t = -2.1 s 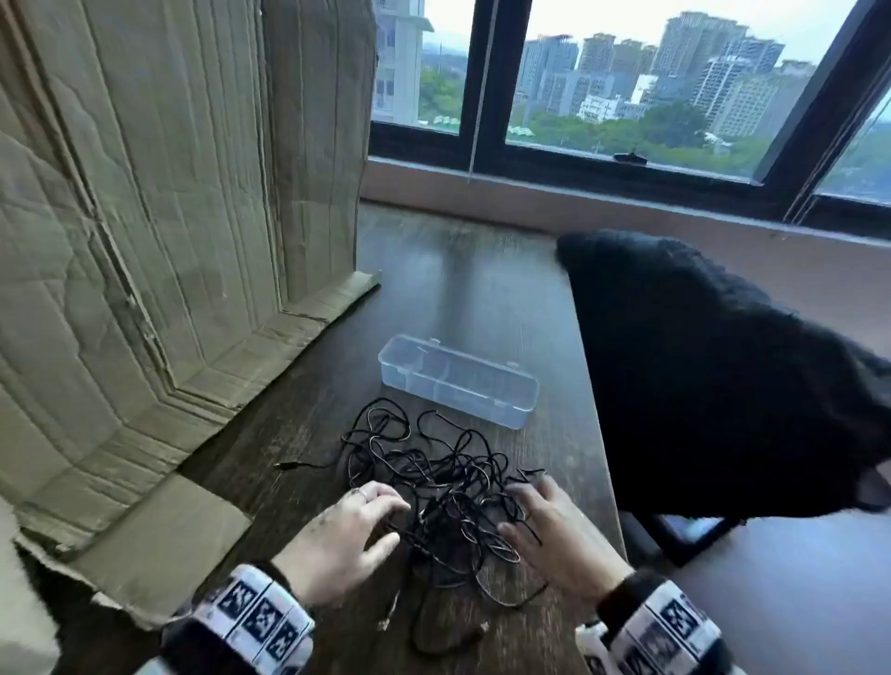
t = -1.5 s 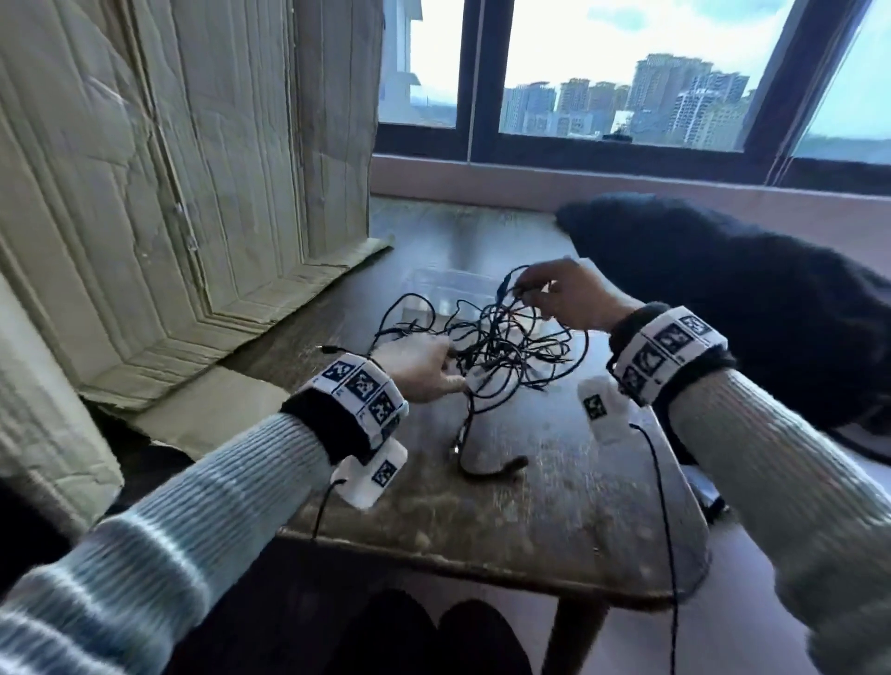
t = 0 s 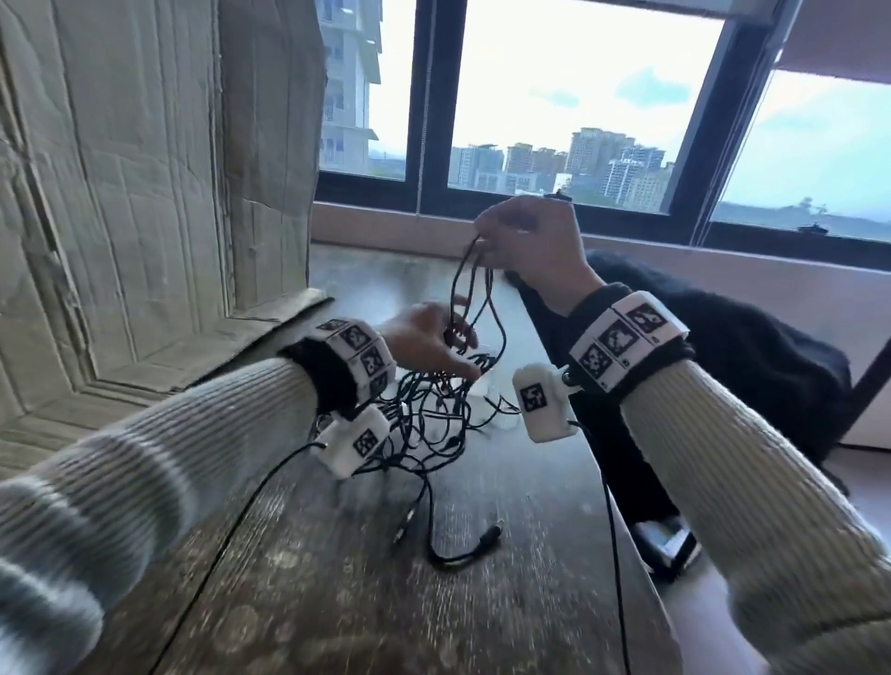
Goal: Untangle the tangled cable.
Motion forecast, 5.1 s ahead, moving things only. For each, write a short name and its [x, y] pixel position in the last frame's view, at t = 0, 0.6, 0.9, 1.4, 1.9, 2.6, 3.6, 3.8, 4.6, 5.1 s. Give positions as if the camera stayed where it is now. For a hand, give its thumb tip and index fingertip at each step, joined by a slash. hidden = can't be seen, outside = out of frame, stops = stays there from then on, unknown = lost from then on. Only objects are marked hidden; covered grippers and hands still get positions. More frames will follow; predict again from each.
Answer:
tangled black cable bundle: [425, 411] [388, 395] [406, 391] [362, 392] [367, 392] [380, 399] [359, 412] [361, 410] [380, 421] [380, 440]
thin black USB cable: [473, 285] [524, 347] [485, 301] [465, 306] [428, 324] [436, 329] [512, 278] [487, 361] [466, 319] [546, 275]
left hand: [483, 372]/[484, 333] [428, 314]/[420, 325] [444, 294]/[461, 276] [344, 312]/[355, 317] [423, 294]/[416, 307] [437, 327]/[434, 329] [371, 331]/[368, 339] [393, 310]/[392, 313] [422, 332]/[425, 337] [458, 376]/[443, 330]
right hand: [478, 228]/[479, 228] [509, 300]/[518, 305] [482, 301]/[477, 315] [605, 209]/[595, 218] [440, 309]/[459, 285] [455, 314]/[455, 335] [600, 227]/[578, 224] [486, 274]/[495, 263] [514, 232]/[509, 251] [633, 187]/[611, 193]

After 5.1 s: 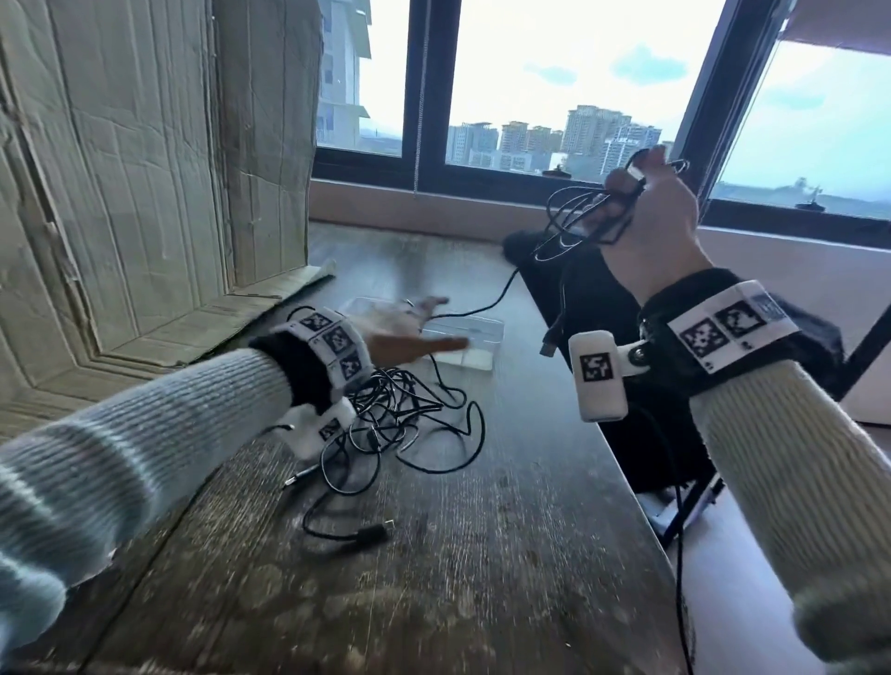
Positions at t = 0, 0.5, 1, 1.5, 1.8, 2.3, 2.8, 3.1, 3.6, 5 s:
tangled black cable bundle: [390, 411] [352, 408] [333, 405] [339, 417] [332, 396] [333, 395] [305, 371] [307, 376] [308, 381] [328, 379]
thin black USB cable: [571, 230] [592, 254] [498, 413] [478, 440] stops
black cable with silver USB plug: hidden hidden hidden hidden hidden [387, 289] [389, 256] [406, 254] [503, 176] [514, 247]
left hand: [467, 346]/[450, 302] [345, 421]/[356, 403] [378, 380]/[366, 380] [355, 398]/[373, 389] [375, 338]/[382, 310] [390, 332]/[388, 307] [351, 274]/[328, 274] [383, 251]/[376, 172] [373, 304]/[372, 304] [397, 300]/[396, 304]
right hand: [647, 151]/[624, 158] [645, 194]/[631, 193] [467, 376]/[500, 378] [463, 350]/[472, 329] [384, 374]/[386, 330] [395, 295]/[392, 305] [432, 217]/[423, 238] [438, 210]/[428, 230] [626, 78]/[635, 73] [565, 137]/[553, 160]

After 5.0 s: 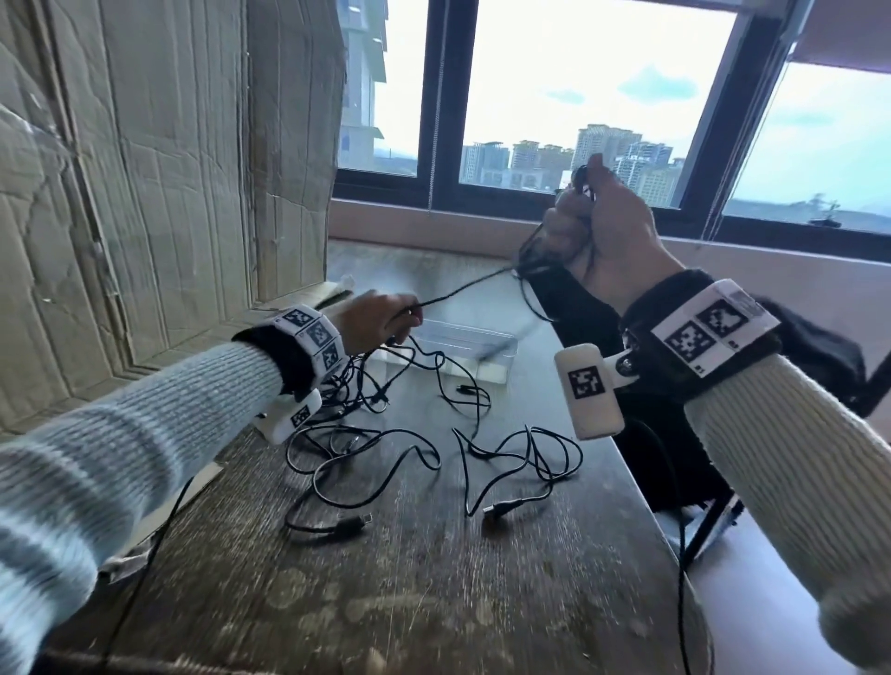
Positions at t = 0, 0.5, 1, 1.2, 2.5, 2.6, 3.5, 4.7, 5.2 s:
tangled black cable bundle: [351, 390] [328, 383] [332, 394] [341, 400] stops
thin black USB cable: [508, 448] [508, 448] [508, 448] [508, 448] [532, 419] [534, 417] [460, 431] stops
black cable with silver USB plug: [529, 264] [552, 256] [684, 253] [660, 274] [618, 301] [615, 300] [517, 490] stops
short black USB cable: hidden hidden hidden hidden hidden hidden hidden [400, 298] [459, 253]
left hand: [416, 315]/[415, 319] [388, 308]/[380, 300] [345, 364]/[337, 327] [502, 398]/[502, 362] unknown
right hand: [578, 162]/[567, 184] [541, 229]/[550, 251] [696, 179]/[687, 186] [663, 211]/[659, 229] [633, 259]/[646, 263] [636, 248]/[648, 253] [516, 391]/[517, 370] [401, 270]/[396, 290] [483, 201]/[468, 213]

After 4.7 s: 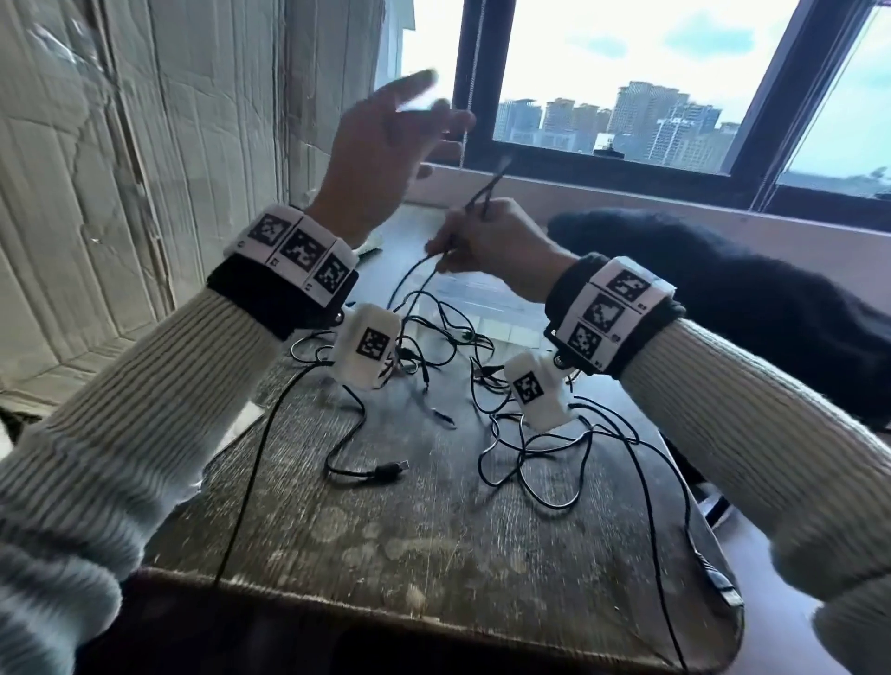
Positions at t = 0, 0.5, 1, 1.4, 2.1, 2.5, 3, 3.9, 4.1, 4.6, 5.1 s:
tangled black cable bundle: [415, 348] [415, 348] [415, 348] [415, 348] [415, 348] [415, 348] [415, 348] [415, 348] [415, 348] [415, 348] [378, 355]
short black USB cable: [445, 250] [509, 205] [479, 195] [530, 240] [413, 450] [402, 455] stops
thick black cable: [348, 466] [348, 466] [348, 466] [363, 469] [347, 272] [438, 236] [471, 208] [420, 224] [421, 219] [414, 173] [492, 131]
left hand: [451, 110]/[434, 82] [420, 236]/[435, 247] [425, 188]/[435, 182] [387, 483]/[397, 447] [364, 249]/[348, 252] [453, 172]/[447, 172] [469, 281]/[466, 253] [441, 211]/[440, 177] [447, 195]/[431, 152] [446, 152]/[441, 110] [364, 375]/[366, 331]
right hand: [447, 222]/[441, 241] [539, 149]/[520, 162] [482, 195]/[480, 219] [535, 184]/[537, 210] [419, 363]/[449, 370] [416, 269]/[433, 233] [499, 174]/[486, 184] [416, 234]/[429, 249] [413, 245]/[426, 238] [391, 254]/[400, 253] [489, 121]/[485, 125]

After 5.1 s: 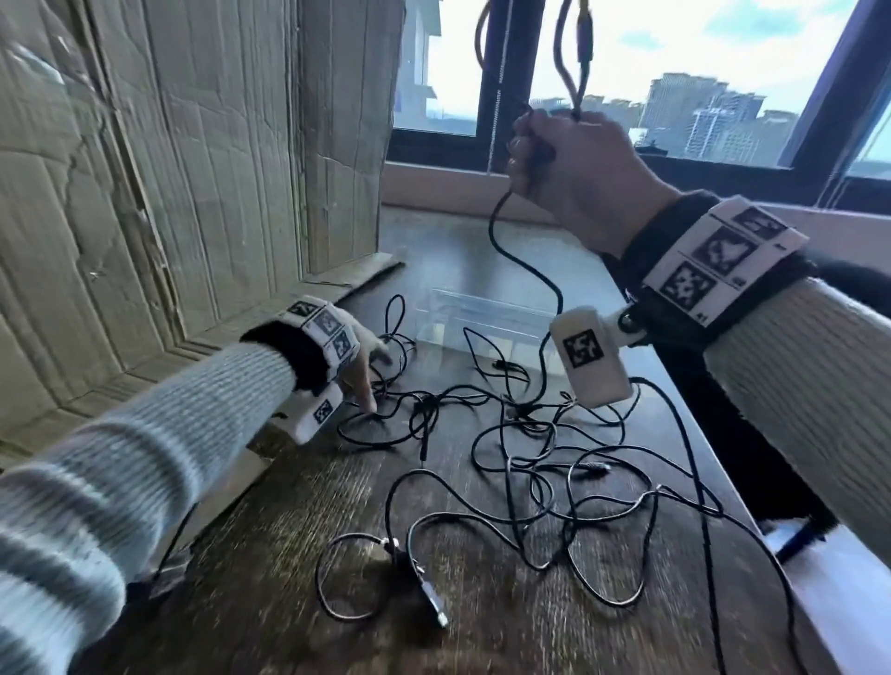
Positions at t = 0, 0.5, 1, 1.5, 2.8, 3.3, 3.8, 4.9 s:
tangled black cable bundle: [397, 397] [338, 288] [253, 232] [276, 151] [247, 280] [323, 316] [283, 226] [355, 113]
thick black cable: [536, 139] [523, 155] [407, 301] [426, 406] stops
left hand: [381, 419]/[386, 362] [318, 282]/[299, 284] [242, 205]/[222, 215] [305, 130]/[291, 135] unknown
right hand: [525, 123]/[521, 129] [519, 147]/[516, 150] [429, 304]/[439, 313] [360, 277]/[371, 257] [436, 260]/[427, 266] [474, 238]/[453, 237] [499, 300]/[485, 294] [438, 140]/[418, 164]

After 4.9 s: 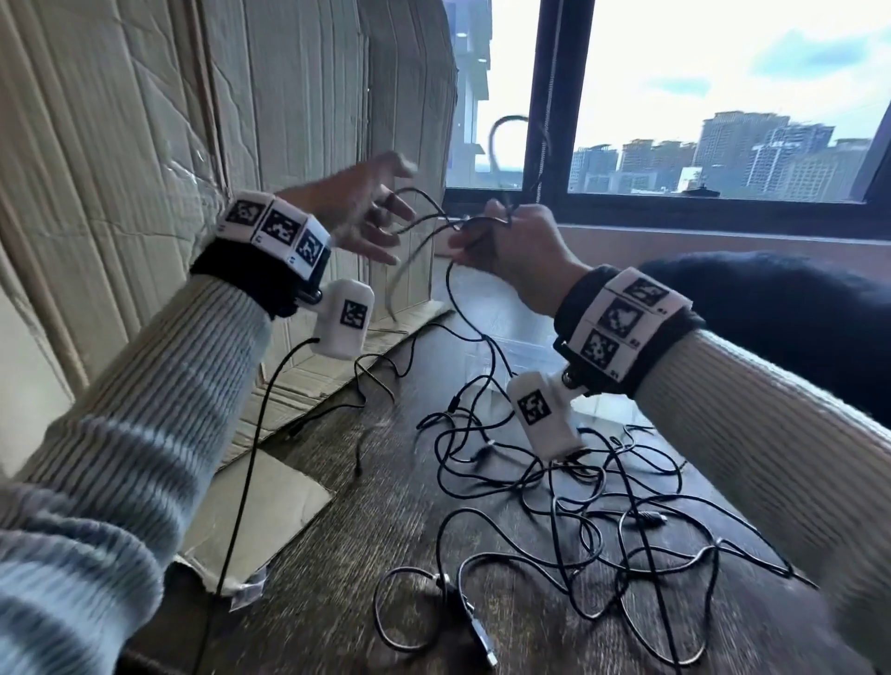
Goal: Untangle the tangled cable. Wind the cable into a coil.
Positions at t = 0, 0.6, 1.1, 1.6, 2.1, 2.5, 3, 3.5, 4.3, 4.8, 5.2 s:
tangled black cable bundle: [425, 223] [434, 218] [347, 328] [346, 418] [358, 435] [286, 469] stops
black cable with silver USB plug: [647, 543] [647, 543] [647, 543] [647, 543] [647, 543] [647, 543] [647, 543] [662, 550] [802, 350] [741, 361] [740, 306]
thick black cable: [473, 445] [473, 445] [473, 445] [473, 445] [451, 446] [452, 458] [462, 470] hidden hidden hidden hidden
left hand: [429, 174]/[418, 216] [433, 161]/[444, 183] [323, 277]/[306, 286] [336, 395]/[323, 394] [386, 363]/[363, 352] [386, 404]/[387, 401] [451, 486]/[432, 453] [595, 481]/[603, 463] [768, 352]/[728, 442] [693, 344]/[691, 397] [670, 250]/[693, 260]
right hand: [486, 209]/[468, 230] [526, 194]/[524, 189] [490, 390]/[501, 386] [498, 417]/[494, 424] [470, 408]/[451, 399] [526, 391]/[515, 391] [609, 456]/[595, 445] [744, 531]/[745, 552] outside/[838, 84] outside/[856, 169] [838, 188]/[746, 248]

